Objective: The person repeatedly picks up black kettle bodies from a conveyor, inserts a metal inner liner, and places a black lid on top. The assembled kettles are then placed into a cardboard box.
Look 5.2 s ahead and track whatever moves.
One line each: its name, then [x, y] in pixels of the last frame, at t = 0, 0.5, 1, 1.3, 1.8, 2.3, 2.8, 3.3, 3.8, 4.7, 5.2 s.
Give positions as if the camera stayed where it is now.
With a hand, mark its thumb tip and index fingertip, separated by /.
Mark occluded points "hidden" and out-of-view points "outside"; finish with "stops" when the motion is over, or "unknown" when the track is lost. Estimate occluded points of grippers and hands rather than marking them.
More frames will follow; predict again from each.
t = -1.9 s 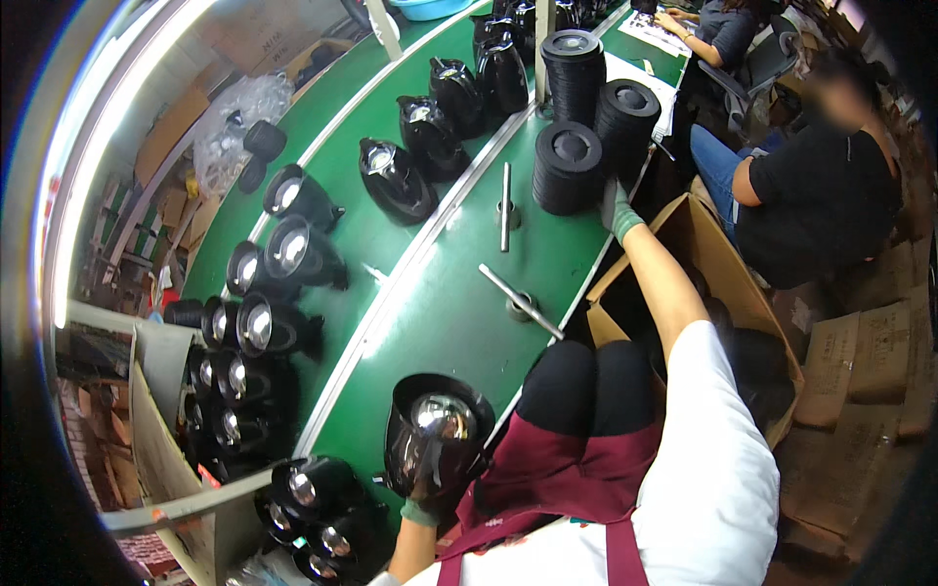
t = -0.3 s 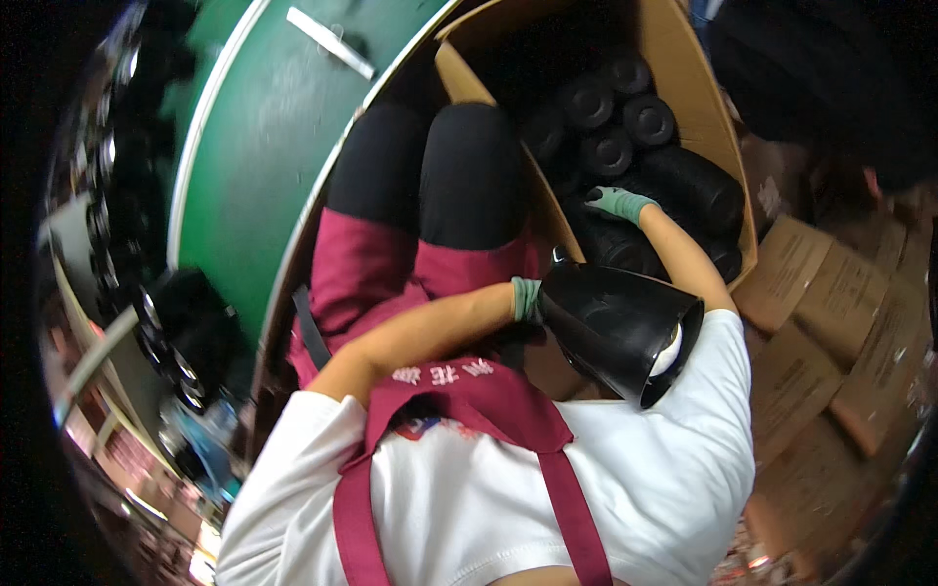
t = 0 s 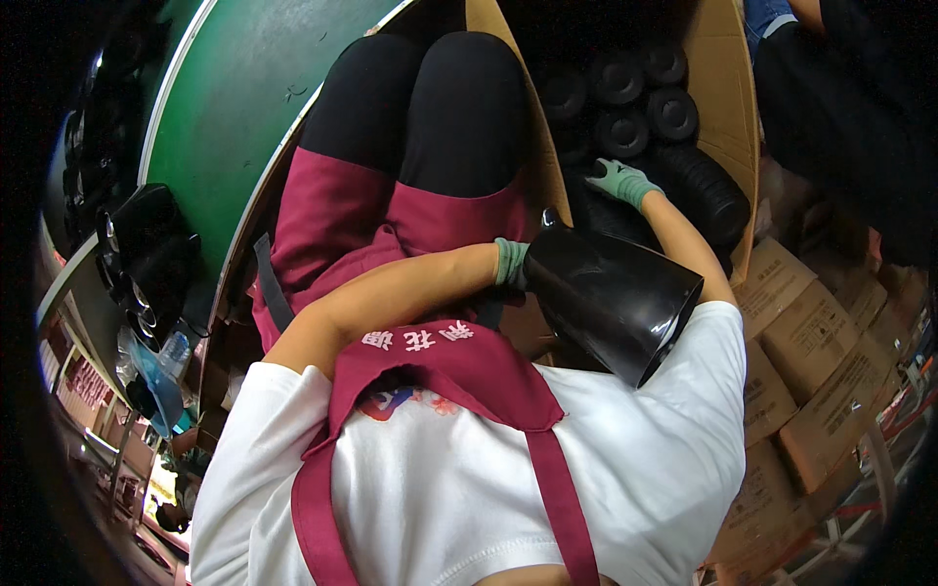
black kettle body: [611, 302] [607, 325] hidden hidden hidden [200, 19] [189, 134] [185, 172] [216, 209] [205, 275] [207, 264]
stack of black lids: [613, 215] [604, 234] [629, 227] [675, 197] outside outside outside outside stops
round black lid: hidden hidden hidden hidden hidden hidden outside hidden [209, 241] [200, 357] [248, 318]
right hand: [588, 180]/[598, 160] [574, 200]/[583, 182] [613, 164]/[610, 164] [692, 123]/[679, 121] outside unknown

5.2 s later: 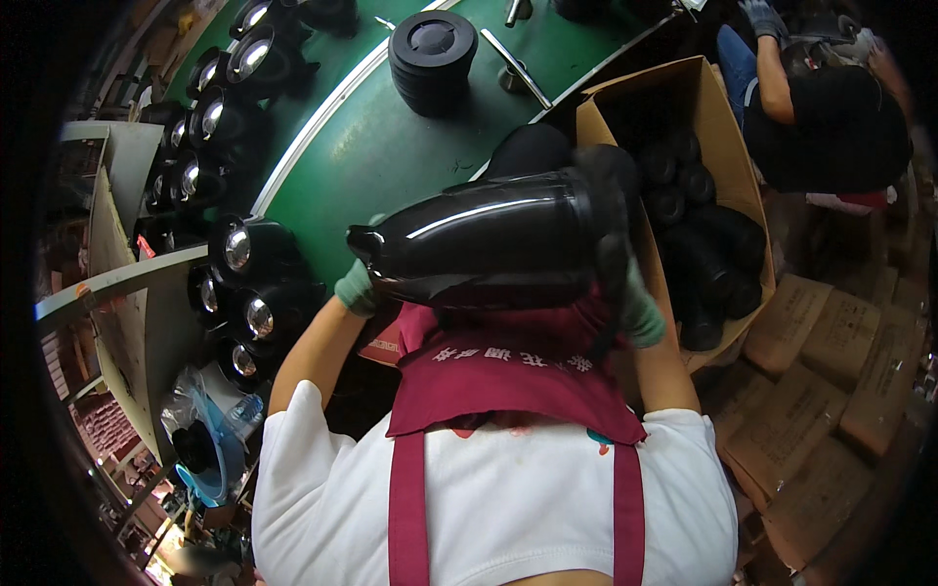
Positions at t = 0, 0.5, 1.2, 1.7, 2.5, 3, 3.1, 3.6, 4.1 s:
black kettle body: [481, 243] [495, 234] [496, 247] [480, 239] [488, 236] [489, 256] [497, 249] [503, 228] [457, 293]
round black lid: [598, 231] [610, 224] [601, 230] [599, 220] [595, 222] [600, 253] [604, 236] [611, 217] [551, 276]
left hand: [414, 237]/[424, 209] [432, 232]/[440, 191] [452, 253]/[447, 203] [422, 240]/[426, 198] [426, 230]/[431, 192] [427, 246]/[439, 210] [438, 239]/[442, 192] [425, 233]/[438, 209] [463, 287]/[481, 255]
right hand: [576, 249]/[575, 161] [591, 214]/[583, 161] [608, 226]/[589, 178] [605, 213]/[582, 161] [607, 222]/[583, 179] [602, 254]/[591, 190] [600, 233]/[584, 183] [621, 237]/[613, 180] [524, 335]/[496, 263]

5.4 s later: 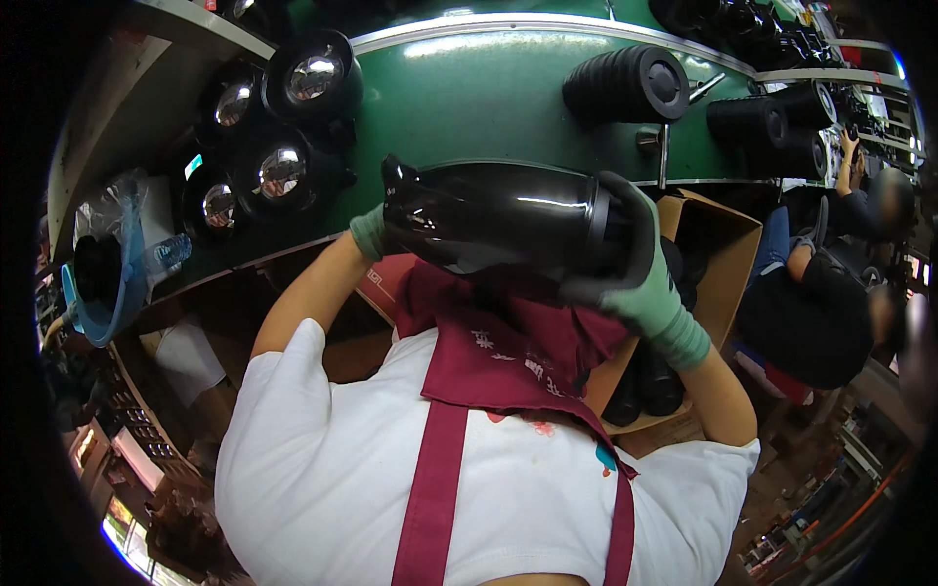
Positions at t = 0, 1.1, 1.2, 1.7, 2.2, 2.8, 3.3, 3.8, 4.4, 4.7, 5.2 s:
black kettle body: [495, 218] [473, 244] [482, 235] [586, 217] [593, 249] [585, 258] [608, 280] [605, 283] [635, 298] [623, 276] [636, 253]
round black lid: [611, 227] [515, 87] stops
round black lid: [774, 123] [763, 130] [782, 123] [691, 257] [690, 294] [658, 299] [678, 319] [660, 317] [690, 330] [696, 316] [694, 292]
left hand: [440, 210]/[468, 198] [462, 260]/[481, 213] [476, 252]/[493, 209] [495, 210]/[517, 192] [493, 233]/[516, 199] [524, 196]/[538, 187] [554, 230]/[573, 210] [577, 240]/[612, 218] [593, 251]/[623, 222] [567, 236]/[583, 217] [585, 207]/[603, 183]
right hand: [563, 292]/[609, 178] [753, 102]/[783, 106] [766, 104]/[797, 104] [677, 294]/[712, 222] [692, 320]/[717, 263] [678, 306]/[670, 260] [666, 321]/[693, 278] [667, 299]/[656, 272] [710, 311]/[698, 265] [702, 312]/[694, 271] [673, 316]/[689, 278]

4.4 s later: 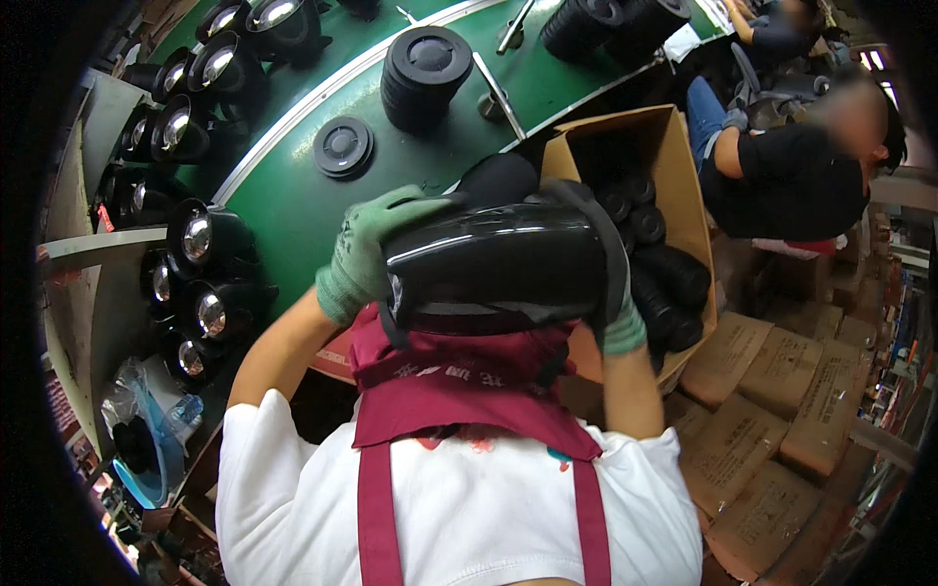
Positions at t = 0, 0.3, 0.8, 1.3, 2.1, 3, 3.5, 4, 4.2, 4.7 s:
black kettle body: [491, 268] [479, 253] [475, 224] [491, 222] [473, 226] [500, 191] outside outside outside outside
round black lid: [598, 261] [606, 241] [592, 217] [621, 236] [567, 232] [611, 201] [526, 87] hidden hidden hidden
left hand: [432, 249]/[447, 204] [411, 248]/[427, 221] [400, 217]/[413, 184] [405, 217]/[418, 170] [408, 178]/[425, 168] [396, 115]/[398, 98] [340, 5]/outside outside outside [321, 2]/outside
right hand: [591, 229]/[562, 190] [596, 235]/[571, 198] [572, 257]/[571, 208] [600, 240]/[606, 191] [555, 254]/[590, 174] [613, 212]/[604, 146] [646, 131]/[615, 78] [623, 195]/[606, 178] [604, 187]/[590, 175] [503, 99]/[530, 37]

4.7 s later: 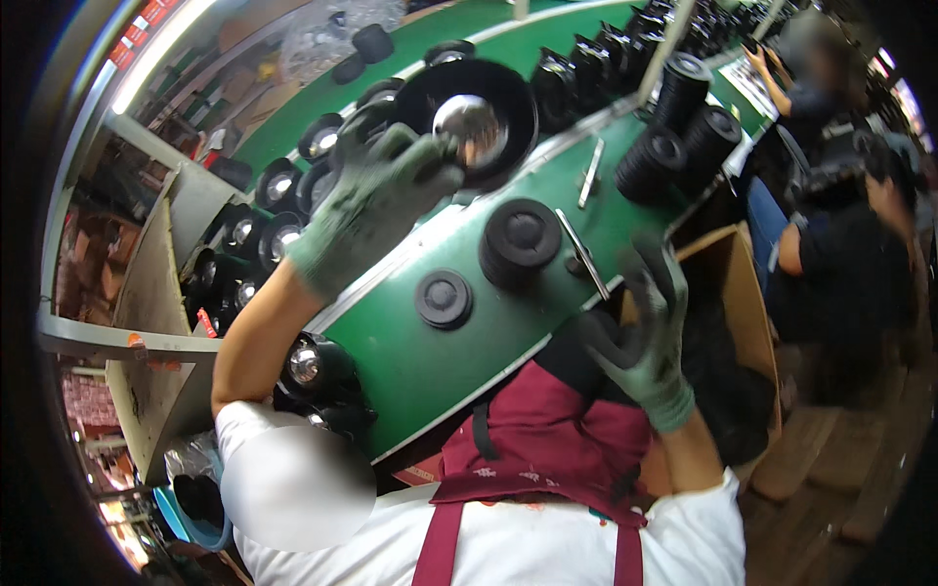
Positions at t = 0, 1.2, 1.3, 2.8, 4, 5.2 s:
black kettle body: [462, 125] [503, 356] [499, 345] [532, 385] [568, 402] [549, 375]
round black lid: hidden hidden hidden [643, 402] [666, 420] [652, 370]
left hand: [432, 202]/[452, 183] [487, 365]/[505, 342] [481, 362]/[496, 343] [466, 393]/[478, 379] [546, 421]/[562, 381] [510, 365]/[515, 340]
right hand: [597, 316]/[621, 268] [613, 372]/[604, 332] [630, 316]/[625, 278] [613, 448]/[644, 354] [649, 455]/[666, 369] [660, 371]/[646, 322]

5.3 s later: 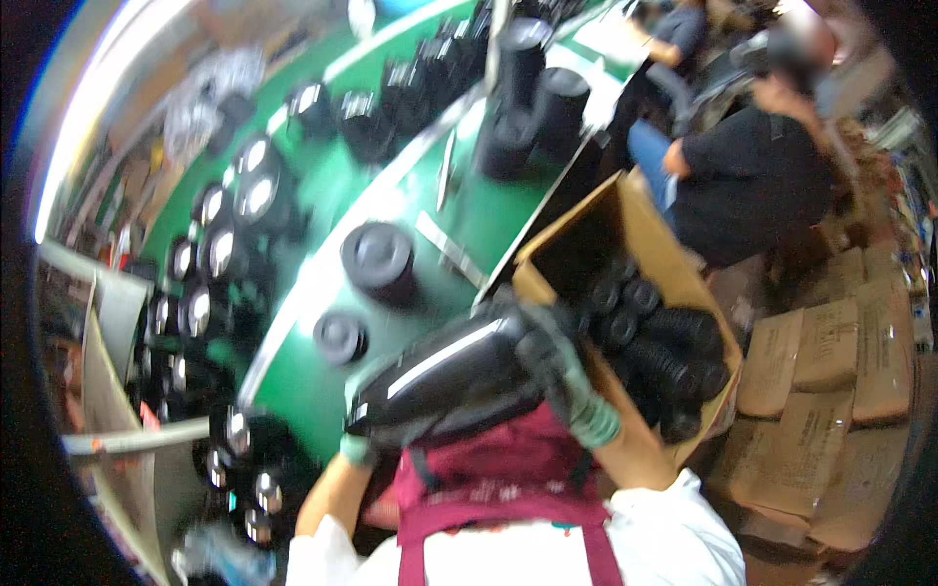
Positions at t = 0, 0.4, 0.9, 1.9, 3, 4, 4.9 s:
black kettle body: [447, 381] [455, 375] [482, 417] [488, 411] [489, 434] [507, 410] [523, 423]
round black lid: [528, 349] [547, 334] [564, 376] [564, 386] [579, 433] [520, 378] [522, 404]
metal T-handle wrench: [450, 251] [450, 251] [450, 251] [450, 251] [450, 251] [467, 264] [521, 368]
left hand: [407, 381]/[405, 355] [401, 370]/[398, 339] [421, 416]/[422, 378] [434, 413]/[441, 377] [403, 374]/[437, 372] [495, 380]/[479, 340] [508, 364]/[507, 343]
right hand: [537, 362]/[516, 304] [544, 372]/[533, 331] [560, 335]/[534, 314] [547, 353]/[525, 348] [571, 475]/[572, 390] [493, 268]/[495, 250] [573, 349]/[555, 329]

